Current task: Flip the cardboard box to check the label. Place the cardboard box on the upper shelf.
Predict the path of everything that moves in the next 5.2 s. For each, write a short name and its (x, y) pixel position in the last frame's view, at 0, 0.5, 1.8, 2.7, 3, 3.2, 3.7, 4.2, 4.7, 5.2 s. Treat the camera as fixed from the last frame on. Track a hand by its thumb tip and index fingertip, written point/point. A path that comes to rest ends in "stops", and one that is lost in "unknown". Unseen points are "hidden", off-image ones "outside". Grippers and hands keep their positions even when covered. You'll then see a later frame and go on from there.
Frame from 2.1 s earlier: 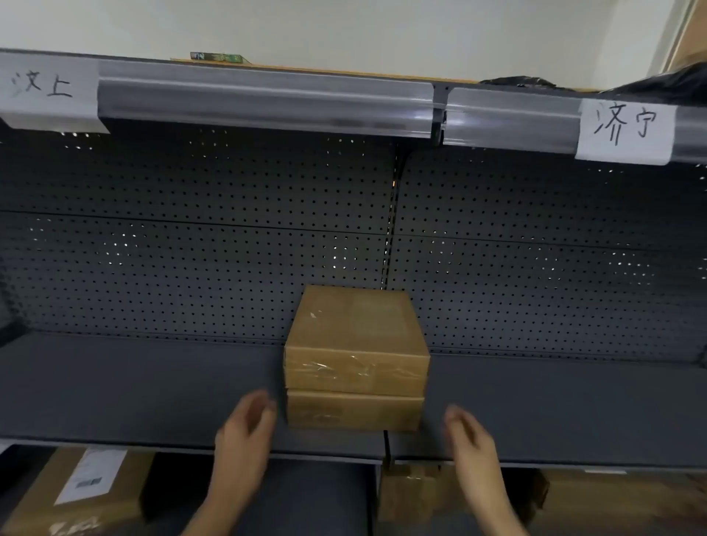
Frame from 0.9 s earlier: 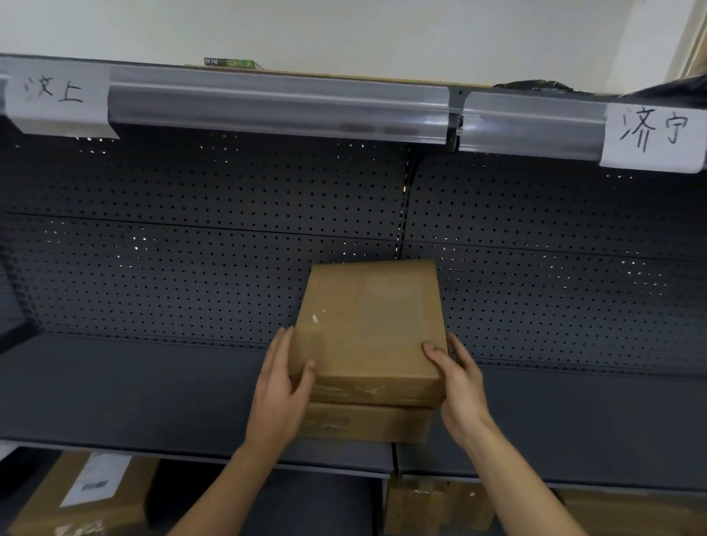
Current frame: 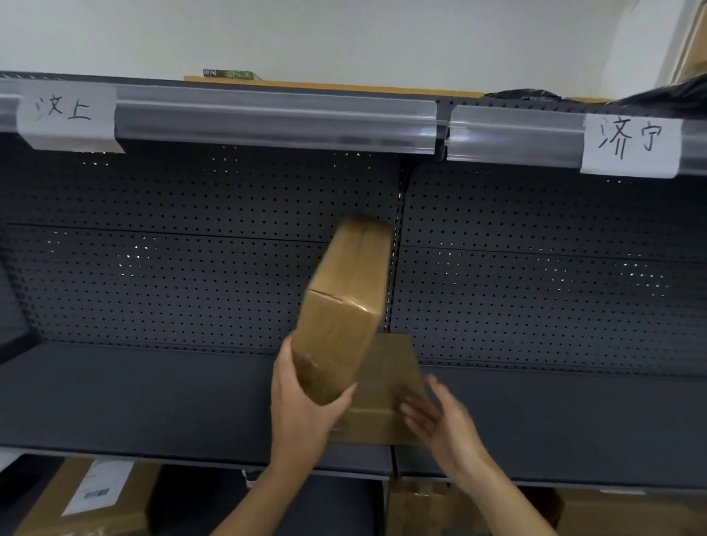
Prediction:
cardboard box labeled 汶上: (342, 309) (335, 334) (299, 342) outside outside outside (105, 42) (125, 67) (137, 68) (137, 68)
left hand: (360, 387)/(296, 328) (356, 379)/(305, 354) (214, 422)/(201, 388) outside outside outside outside outside outside (141, 236)/(151, 211)
right hand: (426, 377)/(420, 375) (387, 396)/(372, 392) (360, 404)/(399, 333) (3, 314)/(149, 159) outside outside outside/(166, 7) (142, 4)/(178, 52) outside/(185, 23) (244, 223)/(243, 207)

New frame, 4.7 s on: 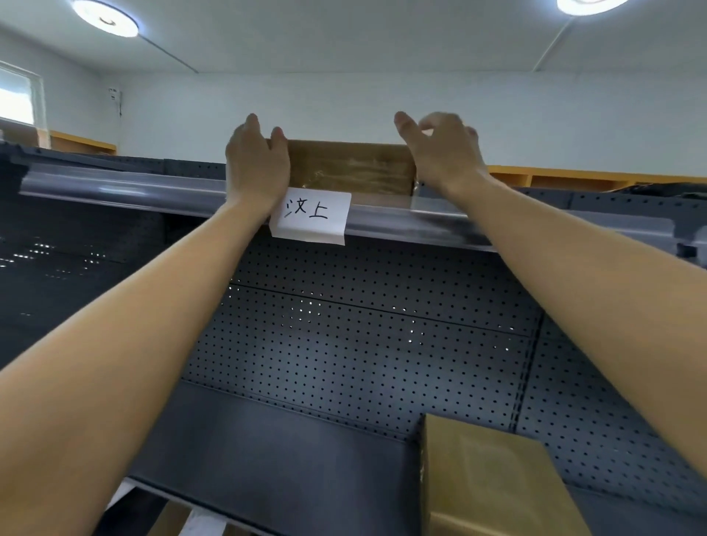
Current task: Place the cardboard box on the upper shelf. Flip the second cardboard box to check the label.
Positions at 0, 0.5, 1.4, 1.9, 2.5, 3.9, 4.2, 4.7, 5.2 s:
cardboard box labeled 济宁: (494, 481) (494, 481) (505, 501) (511, 507) (535, 505) (532, 457) (529, 457) (574, 483) (646, 488)
left hand: (273, 126)/(252, 117) (356, 322)/(362, 298) (469, 503)/(435, 465) (470, 508)/(451, 480) (477, 520)/(444, 461) (553, 518)/(486, 458) (533, 512)/(495, 481) (500, 514)/(446, 447) outside/(512, 463)
right hand: (399, 110)/(404, 142) (473, 327)/(460, 307) (556, 535)/(584, 510) outside/(573, 519) outside/(623, 519) outside/(594, 528) outside/(573, 521) outside/(657, 503) outside

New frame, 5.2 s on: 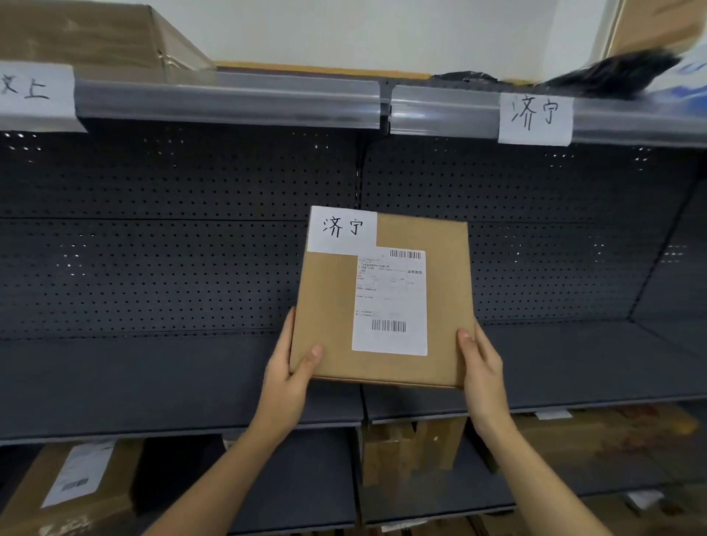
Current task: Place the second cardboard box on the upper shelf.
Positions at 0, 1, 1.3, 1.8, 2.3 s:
cardboard box labeled 济宁: (382, 297) (519, 105) (504, 39) (475, 43) (462, 75)
left hand: (323, 344)/(302, 308) (420, 157)/(391, 108) outside/(420, 28) outside/(404, 26) (436, 49)/(397, 71)
right hand: (461, 328)/(459, 309) (659, 168)/(640, 125) (649, 20)/(632, 12) (555, 1)/(553, 16) (531, 35)/(524, 55)

